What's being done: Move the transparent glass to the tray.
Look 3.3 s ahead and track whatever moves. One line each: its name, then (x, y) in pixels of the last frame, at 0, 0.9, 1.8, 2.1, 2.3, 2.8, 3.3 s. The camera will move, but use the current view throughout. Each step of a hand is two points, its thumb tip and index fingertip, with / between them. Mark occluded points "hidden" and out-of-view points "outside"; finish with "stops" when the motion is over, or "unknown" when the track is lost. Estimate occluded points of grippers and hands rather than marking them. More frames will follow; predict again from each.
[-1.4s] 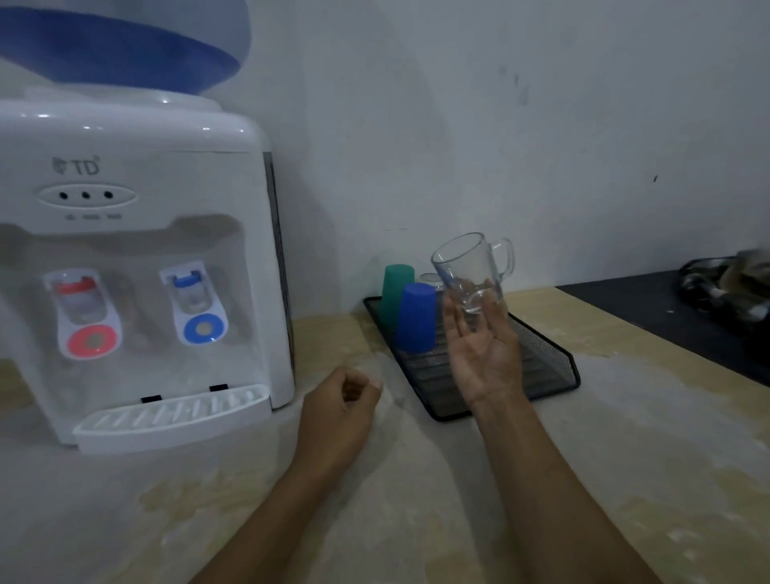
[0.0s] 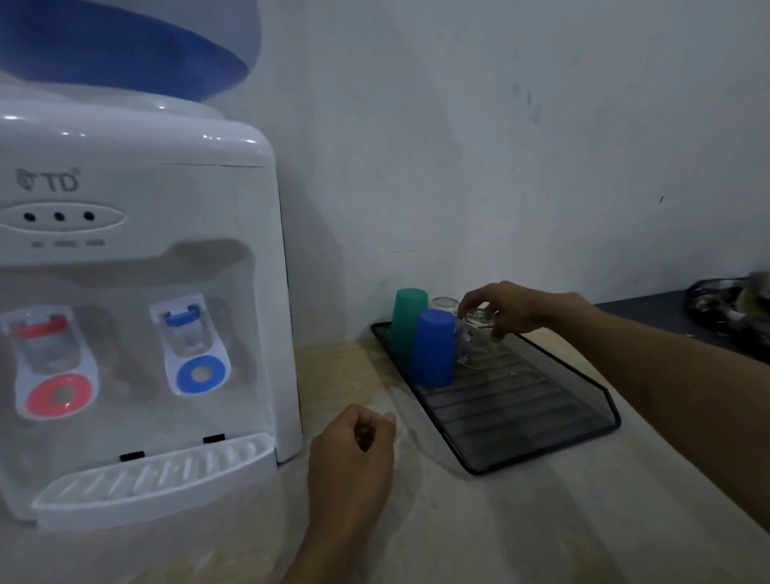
right hand: (498, 341)/(463, 314) (479, 350)/(466, 312) (476, 355)/(477, 314) (466, 354)/(474, 312) (472, 353)/(496, 322) (487, 356)/(485, 325) (482, 352)/(471, 313)

